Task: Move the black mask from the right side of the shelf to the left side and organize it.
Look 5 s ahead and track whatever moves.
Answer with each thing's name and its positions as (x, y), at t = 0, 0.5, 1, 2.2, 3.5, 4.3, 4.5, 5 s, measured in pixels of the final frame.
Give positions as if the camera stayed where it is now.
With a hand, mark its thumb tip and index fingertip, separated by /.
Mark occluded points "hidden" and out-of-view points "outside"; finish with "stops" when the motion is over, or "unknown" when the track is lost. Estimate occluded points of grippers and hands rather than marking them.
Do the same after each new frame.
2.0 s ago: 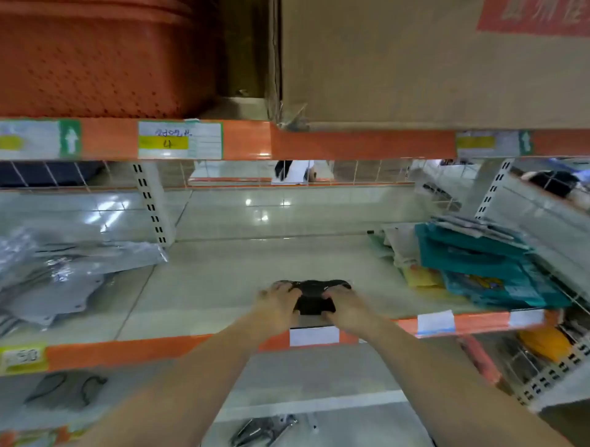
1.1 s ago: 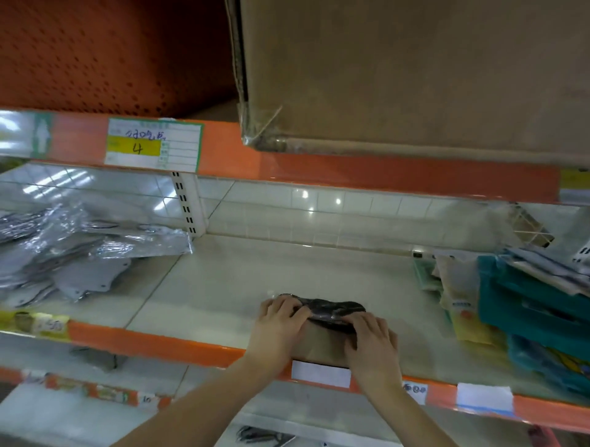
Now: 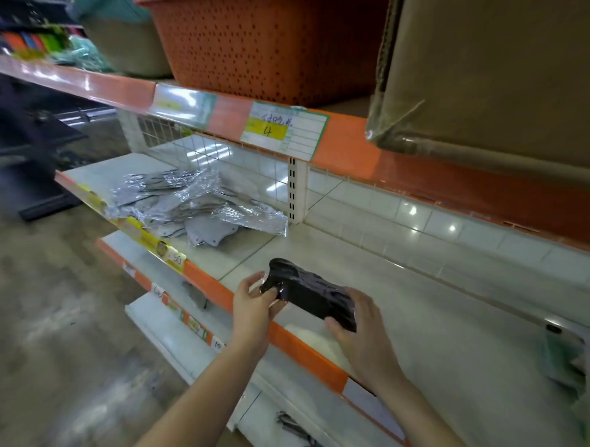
black mask in clear wrapper: (311, 293) (268, 282) (217, 240) (58, 191) (95, 169) (103, 155) (110, 155) (121, 152)
left hand: (274, 289)/(266, 273) (249, 267)/(239, 246) (210, 244)/(222, 236) (58, 200)/(65, 192) (87, 177)/(97, 179) (107, 164)/(118, 161) (114, 165)/(124, 159) (122, 162)/(133, 159)
right hand: (327, 317)/(342, 287) (315, 320)/(298, 280) (242, 258)/(236, 238) (70, 201)/(79, 191) (103, 190)/(108, 181) (104, 166)/(114, 162) (109, 164)/(120, 162) (123, 162)/(136, 159)

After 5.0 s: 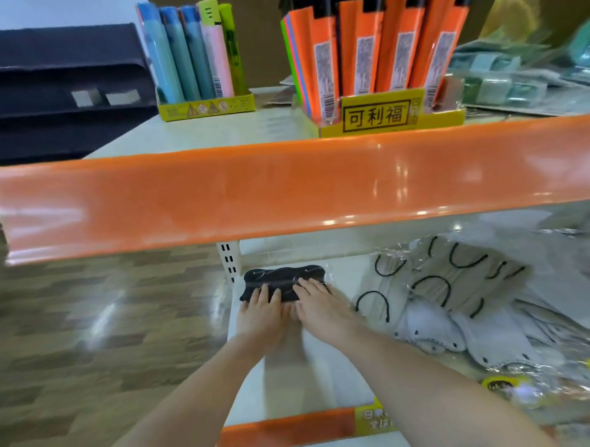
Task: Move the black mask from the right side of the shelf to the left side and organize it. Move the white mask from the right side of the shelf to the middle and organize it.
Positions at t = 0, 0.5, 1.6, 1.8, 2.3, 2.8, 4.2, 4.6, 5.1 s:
white mask in clear wrapper: hidden hidden (589, 276) (589, 276) outside outside outside outside outside
left hand: (285, 301)/(276, 284) (282, 296)/(270, 285) (532, 335)/(499, 325) (546, 326)/(503, 309) (540, 308)/(523, 286) (584, 274)/(563, 263) (529, 283)/(518, 261) (564, 279)/(542, 241) (509, 240)/(509, 240)
right hand: (298, 298)/(296, 280) (296, 292)/(293, 279) (557, 323)/(543, 307) (546, 337)/(552, 302) (578, 309)/(568, 308) outside (567, 262)/outside (571, 256)/(562, 237) (561, 262)/(531, 249)

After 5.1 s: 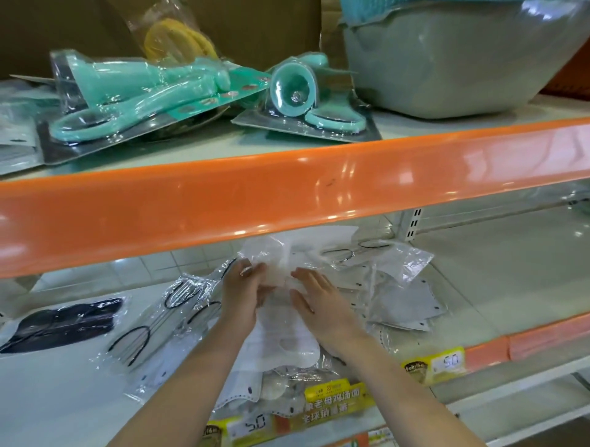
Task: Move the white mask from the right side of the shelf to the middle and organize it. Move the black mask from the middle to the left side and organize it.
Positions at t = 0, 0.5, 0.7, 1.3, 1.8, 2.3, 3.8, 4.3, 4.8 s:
white pleated mask in clear wrapper: (275, 261) (247, 283) (249, 284) (240, 278) stops
bunch of grey wrapped masks: (355, 286) (358, 288) (356, 286) (346, 266) (304, 294) (317, 279) stops
black mask with pale back, wrapped: (210, 300) (210, 300) (210, 300) (210, 300) (210, 300) (157, 311) (184, 290) (171, 303) (169, 302)
left hand: (266, 266)/(264, 266) (207, 308)/(205, 297) (204, 319)/(186, 289) (312, 331)/(304, 295) (279, 310)/(283, 313) (165, 344)/(162, 334) (173, 315)/(178, 313) (192, 344)/(198, 335) (187, 345)/(195, 324)
right hand: (291, 289)/(290, 272) (332, 294)/(328, 258) (325, 288)/(335, 264) (361, 256)/(369, 271) (313, 270)/(311, 284) (163, 394)/(184, 346) (238, 297)/(243, 298) (211, 357)/(215, 320) (207, 293)/(213, 307)

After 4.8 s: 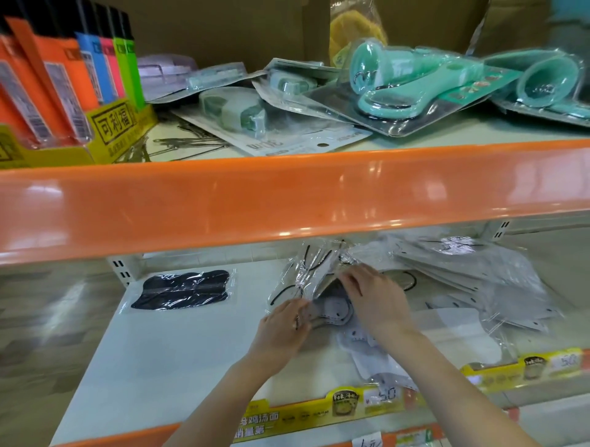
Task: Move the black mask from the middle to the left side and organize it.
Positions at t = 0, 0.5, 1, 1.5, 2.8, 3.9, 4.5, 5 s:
black mask with pale back, wrapped: (318, 275) (338, 323) (259, 299) (220, 304) (175, 297) stops
left hand: (308, 318)/(309, 300) (332, 311)/(328, 304) (249, 305)/(252, 293) (232, 325)/(227, 302) (169, 315)/(171, 291) (248, 314)/(255, 303) (317, 320)/(315, 295) (297, 326)/(309, 306)
right hand: (341, 271)/(345, 284) (332, 262)/(332, 253) (278, 364)/(276, 321) (250, 329)/(232, 298) (187, 310)/(193, 287) (270, 303)/(269, 287) (319, 355)/(318, 320) (326, 336)/(325, 322)

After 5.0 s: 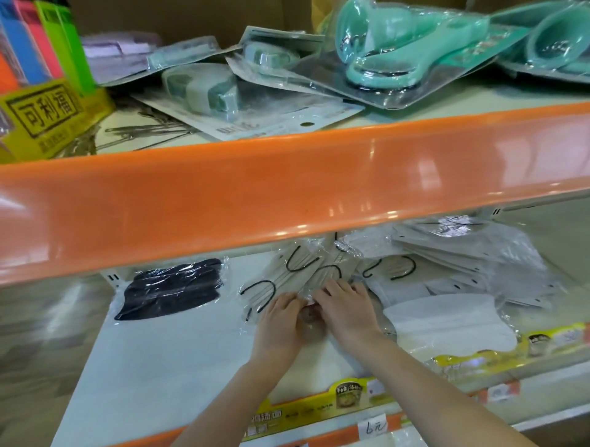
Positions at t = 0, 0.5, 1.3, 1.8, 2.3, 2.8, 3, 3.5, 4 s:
black mask with pale back, wrapped: (321, 275) (321, 259) (327, 299) (243, 298) (178, 299) (170, 332) (132, 300) (134, 302) (132, 308)
black mask with pale back, wrapped: hidden (323, 265) (327, 330) (325, 325) (338, 311) stops
left hand: (296, 319)/(307, 298) (302, 295)/(318, 267) (298, 286)/(306, 302) (244, 311)/(247, 302) (219, 302)/(234, 302) (179, 332)/(178, 341) (145, 293)/(150, 293) (147, 322)/(160, 311) (152, 342)/(159, 326)
right hand: (326, 327)/(324, 313) (344, 256)/(338, 255) (363, 267)/(359, 262) (342, 272)/(347, 261) (263, 335)/(242, 307) (237, 326)/(222, 313) (214, 295)/(196, 282) (213, 331)/(196, 308) (193, 316)/(186, 302)

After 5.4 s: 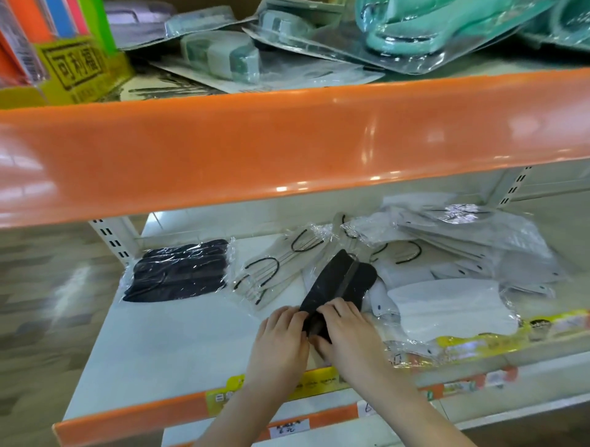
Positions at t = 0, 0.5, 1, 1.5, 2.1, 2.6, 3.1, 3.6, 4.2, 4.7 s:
black mask with pale back, wrapped: (338, 290) (339, 292) (340, 280) (322, 249) (209, 251) (188, 288) (180, 289) (172, 295) stops
left hand: (304, 337)/(307, 328) (310, 316)/(316, 300) (333, 294)/(338, 284) (281, 259)/(274, 266) (172, 261)/(181, 255) (154, 312)/(165, 298) (163, 300)/(174, 290) (212, 315)/(217, 304) (329, 301)/(323, 283) (324, 300)/(320, 297)
right hand: (312, 355)/(319, 325) (305, 348)/(318, 318) (347, 303)/(337, 293) (373, 246)/(362, 229) (252, 267)/(232, 247) (220, 307)/(213, 302) (206, 309)/(206, 302) (224, 291)/(228, 282) (339, 315)/(337, 296) (340, 302)/(341, 296)

